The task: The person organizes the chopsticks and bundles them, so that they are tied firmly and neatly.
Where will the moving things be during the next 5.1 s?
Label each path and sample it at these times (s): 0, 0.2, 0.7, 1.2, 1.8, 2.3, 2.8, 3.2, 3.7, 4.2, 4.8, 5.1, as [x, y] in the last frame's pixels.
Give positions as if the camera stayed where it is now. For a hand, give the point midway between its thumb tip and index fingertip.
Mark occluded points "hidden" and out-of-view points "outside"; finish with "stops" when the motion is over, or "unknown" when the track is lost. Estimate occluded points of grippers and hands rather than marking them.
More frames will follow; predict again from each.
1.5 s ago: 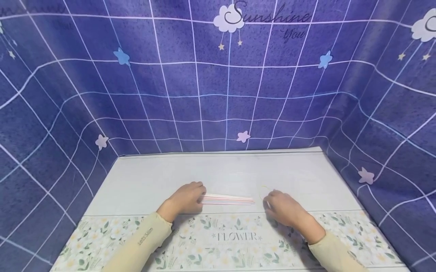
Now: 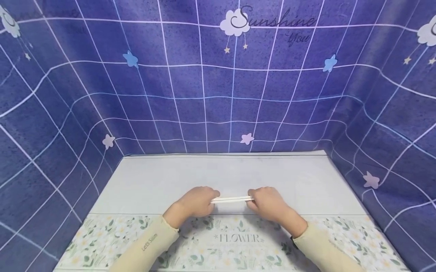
bunch of pale chopsticks: [232, 199] [230, 197] [227, 194] [232, 193] [233, 192] [231, 195] [228, 193] [223, 194] [222, 194] [220, 191] stops
yellow rubber band: hidden hidden hidden hidden hidden hidden hidden [265, 198] [262, 197] [254, 186] [244, 187] [243, 186]
left hand: [209, 203] [210, 200] [198, 172] [216, 186] [213, 195] [216, 196] [207, 195] [202, 196] stops
right hand: [248, 202] [250, 200] [251, 198] [252, 196] [243, 186] [243, 174] [250, 175] [262, 200] [260, 197] [249, 184] [243, 191] [242, 191]

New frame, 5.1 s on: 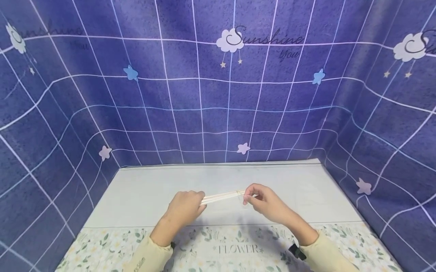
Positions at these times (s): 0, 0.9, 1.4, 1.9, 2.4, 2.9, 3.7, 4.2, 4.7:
yellow rubber band: [240, 193] [242, 191] [244, 197] [243, 207] [240, 201] [237, 200] [244, 201] [243, 201] [245, 206]
right hand: [240, 199] [242, 198] [240, 203] [239, 206] [237, 212] [236, 213] [246, 209] [244, 209] [241, 204]

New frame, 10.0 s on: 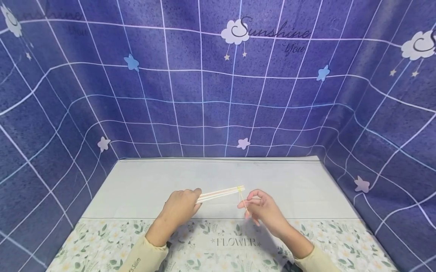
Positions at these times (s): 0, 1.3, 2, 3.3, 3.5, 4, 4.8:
bunch of pale chopsticks: [211, 196] [212, 208] [212, 203] [217, 202] [216, 205] [217, 204] [214, 203]
left hand: [195, 201] [200, 210] [204, 206] stops
right hand: [243, 203] [240, 198] [233, 200] [236, 209] [239, 209] [242, 201] [242, 211]

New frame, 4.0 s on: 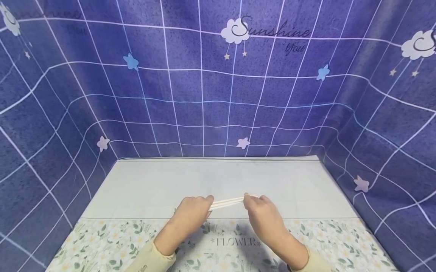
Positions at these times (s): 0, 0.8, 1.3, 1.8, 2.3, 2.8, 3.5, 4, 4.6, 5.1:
yellow rubber band: [246, 196] [246, 195] [246, 195] [248, 195] [247, 194] [249, 198] [249, 202] [252, 206] [250, 204] [248, 205]
right hand: [242, 201] [242, 210] [248, 210] [249, 204] [246, 194] [244, 199] [242, 203] [239, 207] [246, 205] [239, 206]

